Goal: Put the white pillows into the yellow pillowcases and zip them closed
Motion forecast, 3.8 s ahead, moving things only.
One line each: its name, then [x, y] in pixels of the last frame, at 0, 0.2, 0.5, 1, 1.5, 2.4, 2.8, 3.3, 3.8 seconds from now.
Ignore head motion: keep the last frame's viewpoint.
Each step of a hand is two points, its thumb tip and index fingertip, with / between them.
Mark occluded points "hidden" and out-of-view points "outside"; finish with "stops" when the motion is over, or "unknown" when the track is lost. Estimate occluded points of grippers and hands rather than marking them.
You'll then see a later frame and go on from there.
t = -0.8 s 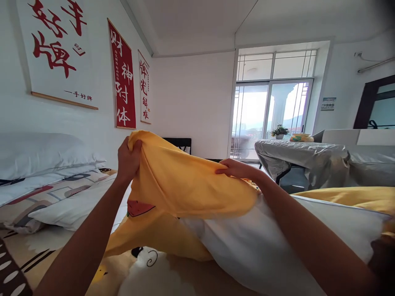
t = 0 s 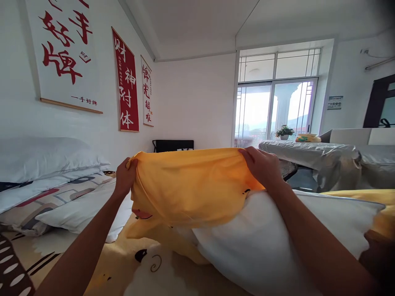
yellow pillowcase: [182, 197] [180, 197] [173, 198] [175, 201] [168, 208] [156, 224] [162, 227] [155, 225] [157, 224]
white pillow: [278, 243] [267, 231] [255, 224] [258, 227] [250, 226] [229, 242] [231, 230] [236, 232] [235, 229]
left hand: [137, 160]/[135, 168] [134, 160]/[130, 168] [133, 162]/[133, 168] [146, 155]/[143, 160] [156, 211]/[152, 213] [144, 202]/[139, 212] [163, 194]/[165, 189] [197, 196]/[198, 195] [204, 194]/[204, 195]
right hand: [242, 151]/[247, 161] [237, 160]/[249, 170] [230, 195]/[228, 180] [243, 190]/[239, 191] [224, 192]/[224, 194] [209, 195]/[211, 191] [202, 221]/[199, 206] [202, 219]/[198, 210] [190, 217]/[186, 214]

